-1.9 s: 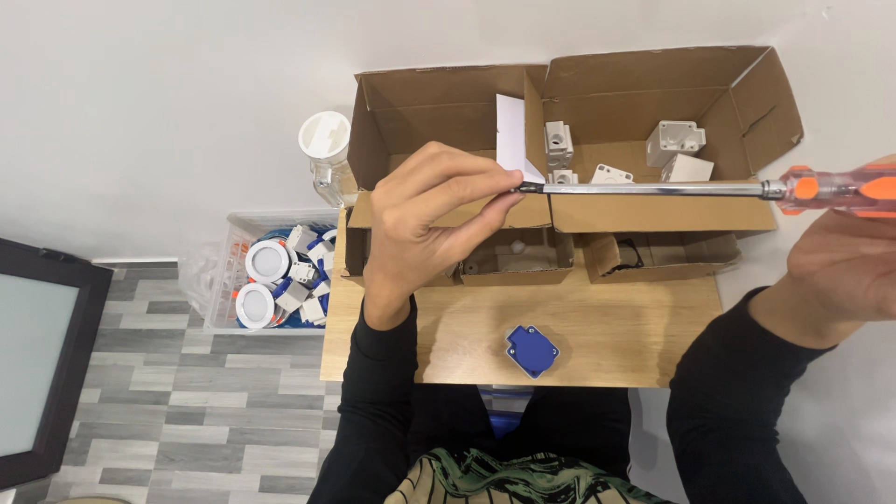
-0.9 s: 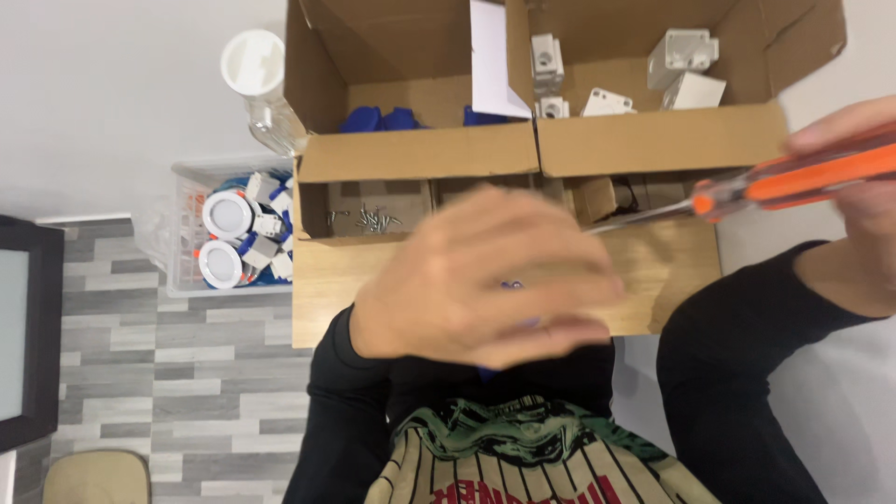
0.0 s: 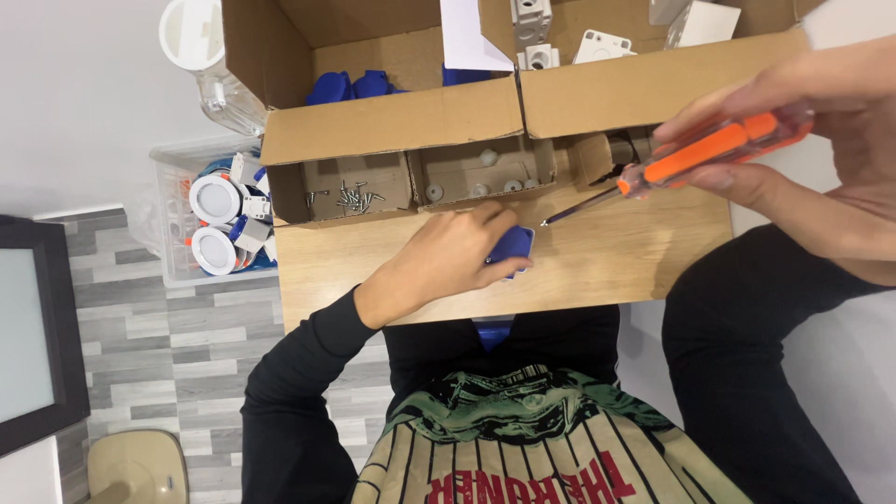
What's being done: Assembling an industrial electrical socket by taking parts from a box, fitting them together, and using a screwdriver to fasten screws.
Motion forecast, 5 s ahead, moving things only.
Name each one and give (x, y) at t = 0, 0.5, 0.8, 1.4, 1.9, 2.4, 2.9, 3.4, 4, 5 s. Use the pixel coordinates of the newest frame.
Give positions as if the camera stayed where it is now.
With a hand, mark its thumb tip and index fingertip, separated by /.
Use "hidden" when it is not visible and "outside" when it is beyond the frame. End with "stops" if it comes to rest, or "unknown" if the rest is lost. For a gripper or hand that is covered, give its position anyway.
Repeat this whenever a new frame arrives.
orange-handled screwdriver: (679, 164) (612, 184) (593, 178) (569, 171) (587, 170) (578, 195) (572, 179) (586, 194) (578, 180) (588, 182)
small metal screw: (543, 223) (525, 230) (526, 225) hidden hidden hidden hidden hidden hidden hidden
left hand: (526, 265)/(509, 226) (514, 296)/(529, 219) (515, 292)/(542, 226) (518, 297)/(541, 238) stops
right hand: (692, 170)/(716, 117) (634, 200)/(619, 144) (605, 200)/(581, 164) (559, 210)/(543, 129) (539, 202)/(558, 144) (620, 201)/(544, 172) (580, 212)/(548, 161) (579, 226)/(560, 164) (581, 229)/(544, 153) (611, 200)/(554, 156)

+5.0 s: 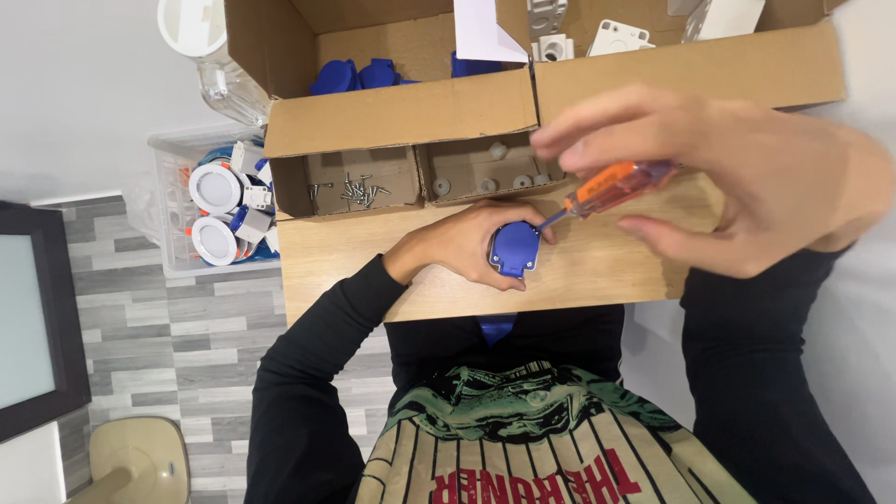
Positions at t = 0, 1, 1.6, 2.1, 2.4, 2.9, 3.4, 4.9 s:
orange-handled screwdriver: (605, 188) (600, 210) (606, 217) (629, 222) (609, 216) (587, 207) (591, 203) (605, 223)
right hand: (628, 206)/(571, 161) (622, 229)/(561, 190) (571, 253)/(567, 176) (654, 230)/(581, 212) (609, 234)/(578, 183) (598, 235)/(567, 188) (574, 232)/(561, 176) (650, 211)/(565, 205)

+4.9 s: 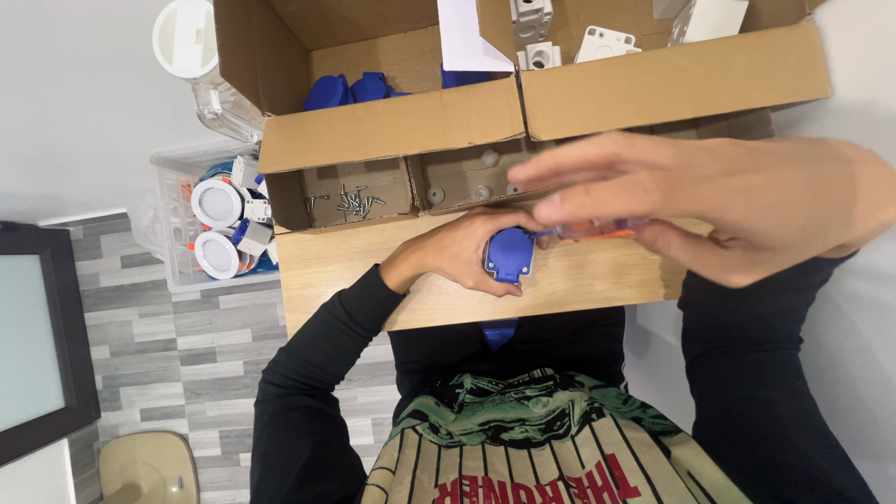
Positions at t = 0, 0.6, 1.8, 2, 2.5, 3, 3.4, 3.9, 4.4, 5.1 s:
orange-handled screwdriver: (588, 228) (574, 202) (580, 216) (630, 206) (777, 223) (889, 181) outside (816, 154) (819, 191) (844, 211)
blue and white industrial socket: (508, 255) (509, 254) (508, 261) (509, 259) (514, 268) (521, 287) (566, 217) (644, 172) (664, 143) (647, 176)
left hand: (518, 298)/(543, 241) (519, 300)/(536, 242) (519, 304)/(542, 248) (519, 305)/(535, 245) (531, 308)/(536, 252) (535, 323)/(546, 263) (589, 287)/(576, 159) (647, 274)/(656, 143) (620, 288)/(613, 12) (614, 253)/(645, 121)
right hand: (633, 215)/(545, 212) (549, 240)/(552, 193) (562, 254)/(552, 198) (603, 250)/(604, 183) (727, 255)/(835, 131) (872, 210)/outside outside (712, 215)/(705, 16) (630, 229)/(750, 80) (701, 315)/(756, 42)

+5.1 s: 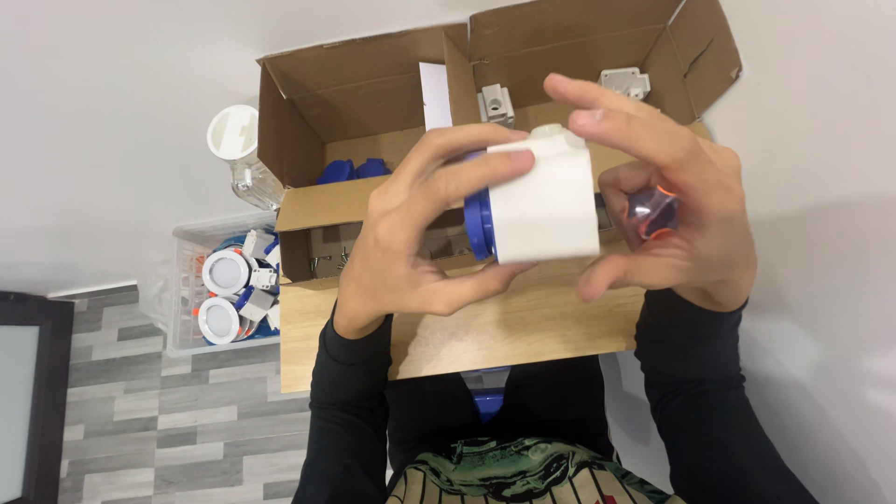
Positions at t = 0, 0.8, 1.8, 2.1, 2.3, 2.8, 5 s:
orange-handled screwdriver: (650, 214) (650, 242) (615, 237) (606, 274) (620, 258) (641, 262) (642, 295)
blue and white industrial socket: (535, 199) (556, 221) (502, 218) (495, 255) (511, 238) (523, 253) (168, 311)
left hand: (529, 257)/(520, 162) (504, 292)/(514, 139) (506, 301)/(472, 137) (516, 287)/(501, 172) (521, 276)/(504, 189) (506, 266)/(495, 187) (137, 297)/(162, 283)
right hand: (585, 293)/(583, 122) (561, 264)/(592, 178) (526, 270)/(552, 173) (549, 248)/(547, 223) (542, 333)/(560, 182) (533, 289)/(585, 182) (593, 299)/(577, 278)

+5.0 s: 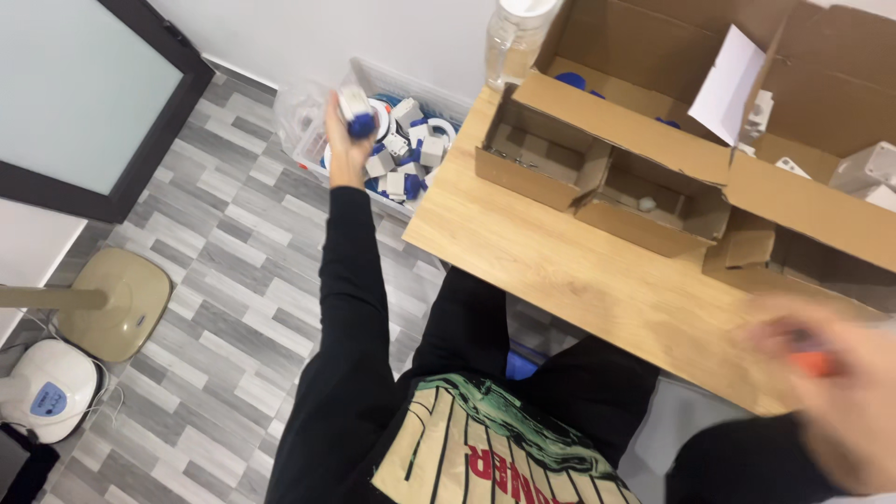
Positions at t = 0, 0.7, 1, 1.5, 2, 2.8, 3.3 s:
orange-handled screwdriver: (809, 357) (550, 433) (566, 448) hidden hidden (621, 392) (633, 373)
blue and white industrial socket: (357, 113) (396, 152) (412, 145) (419, 120) (419, 120) hidden hidden
left hand: (333, 87)/(350, 89) (399, 144)/(387, 147) (406, 143)/(400, 140) (420, 132)/(421, 126) (405, 169)/(411, 160) (493, 352)/(488, 319) (635, 299)/(657, 284)
right hand: (748, 333)/(744, 307) (541, 440)/(533, 443) (563, 428)/(552, 436) (542, 415)/(541, 425) (526, 431)/(527, 424) (607, 381)/(631, 384) (626, 372)/(635, 374)

